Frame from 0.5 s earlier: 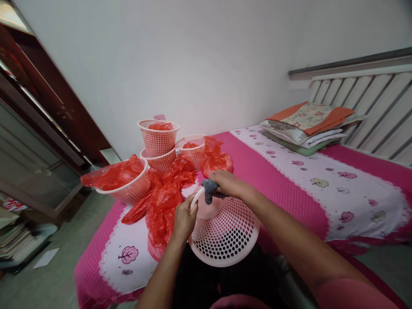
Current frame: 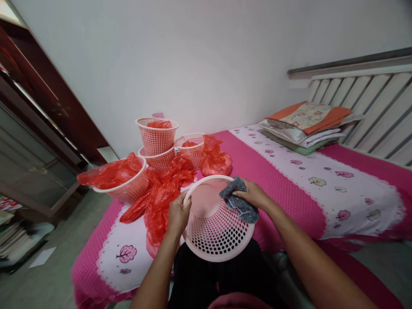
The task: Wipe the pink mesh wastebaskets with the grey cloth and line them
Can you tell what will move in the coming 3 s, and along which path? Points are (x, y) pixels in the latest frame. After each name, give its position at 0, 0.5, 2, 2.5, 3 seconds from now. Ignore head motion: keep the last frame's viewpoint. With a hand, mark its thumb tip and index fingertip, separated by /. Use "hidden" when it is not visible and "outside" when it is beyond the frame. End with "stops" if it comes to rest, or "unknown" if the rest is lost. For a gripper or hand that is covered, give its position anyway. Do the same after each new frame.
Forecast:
pink mesh wastebasket: (218, 219) (213, 215) hidden (205, 211) (210, 209)
grey cloth: (238, 199) (237, 227) (229, 196) (232, 223) (233, 230)
right hand: (234, 193)/(231, 185) (238, 217)/(239, 215) (230, 195)/(238, 194) (232, 217)/(231, 217) (231, 227)/(229, 226)

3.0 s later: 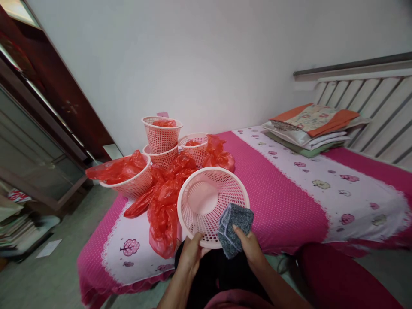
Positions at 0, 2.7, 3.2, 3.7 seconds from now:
pink mesh wastebasket: (212, 207) hidden hidden (221, 216)
grey cloth: (234, 228) (244, 200) (207, 184) (208, 185)
right hand: (233, 225)/(231, 224) (251, 196)/(252, 194) (203, 183)/(194, 178) (202, 181)/(201, 182)

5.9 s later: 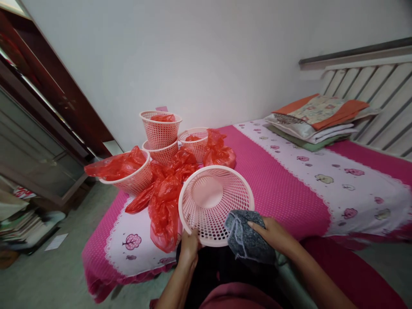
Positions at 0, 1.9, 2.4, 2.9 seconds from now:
pink mesh wastebasket: (216, 206) (215, 205) (222, 207) (225, 210)
grey cloth: (248, 236) (240, 217) (223, 200) hidden
left hand: (201, 223)/(198, 218) (206, 226)/(202, 215) (213, 237)/(209, 223) (214, 238)/(210, 225)
right hand: (248, 223)/(248, 226) (238, 197)/(235, 198) (226, 193)/(226, 191) unknown

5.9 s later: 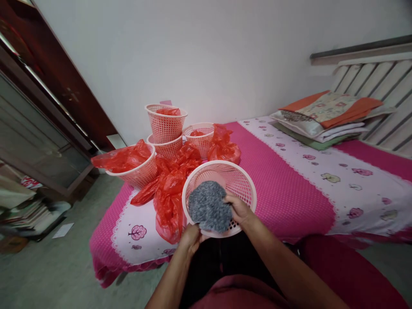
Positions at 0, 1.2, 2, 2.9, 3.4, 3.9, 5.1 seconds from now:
pink mesh wastebasket: (220, 197) (225, 203) (223, 201) (224, 204) (218, 194) (223, 191) (225, 203)
grey cloth: (209, 206) (205, 198) (236, 203) (215, 206) (239, 211) (226, 217) hidden
left hand: (209, 219)/(207, 212) (211, 231)/(211, 223) (208, 226)/(207, 215) (209, 227)/(206, 214) (201, 216)/(200, 208) (212, 214)/(214, 216) (212, 230)/(210, 219)
right hand: (221, 202)/(217, 196) (203, 201)/(200, 199) (230, 192)/(229, 185) (219, 220)/(207, 218) (238, 226)/(230, 223) (215, 234)/(212, 227) unknown

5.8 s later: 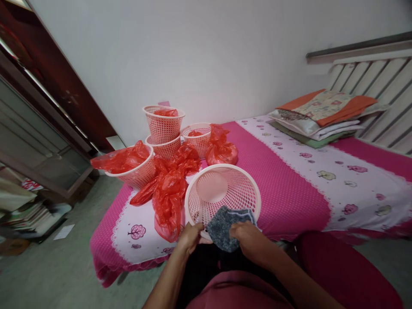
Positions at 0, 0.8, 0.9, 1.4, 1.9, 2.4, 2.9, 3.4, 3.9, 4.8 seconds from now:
pink mesh wastebasket: (223, 201) (220, 193) (223, 196) (225, 201) (229, 206) (228, 205) (217, 192) (211, 187) (225, 194) (224, 197)
grey cloth: (227, 227) (219, 218) (220, 219) (222, 186) (221, 197) (220, 208) (237, 252) (269, 217) (222, 163) (208, 163)
left hand: (207, 227)/(208, 217) (211, 217)/(213, 220) (211, 217)/(214, 220) (214, 227)/(213, 219) (214, 232)/(212, 220) (211, 231)/(211, 221) (209, 221)/(209, 220) (199, 205)/(193, 206) (209, 210)/(209, 212) (210, 215)/(207, 217)
right hand: (240, 239)/(231, 243) (215, 235)/(212, 231) (216, 237)/(211, 232) (229, 191)/(220, 182) unknown

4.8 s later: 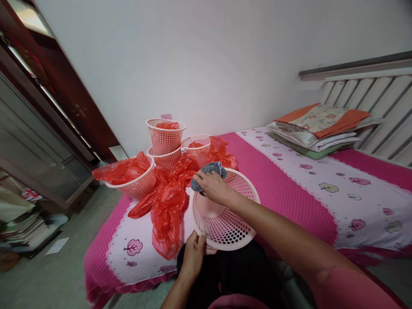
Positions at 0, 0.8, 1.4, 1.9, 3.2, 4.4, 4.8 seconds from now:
pink mesh wastebasket: (225, 210) (221, 208) (219, 206) (219, 203) (214, 202) stops
grey cloth: (208, 175) (245, 201) (243, 227) hidden (239, 218) (238, 225) (233, 230)
left hand: (210, 230)/(207, 232) (207, 230)/(205, 230) (206, 230)/(204, 229) (207, 227)/(207, 230) (200, 222)/(201, 222) (202, 229)/(199, 218) (204, 229)/(204, 222)
right hand: (201, 186)/(196, 180) (244, 194)/(249, 191) (243, 219)/(246, 233) unknown

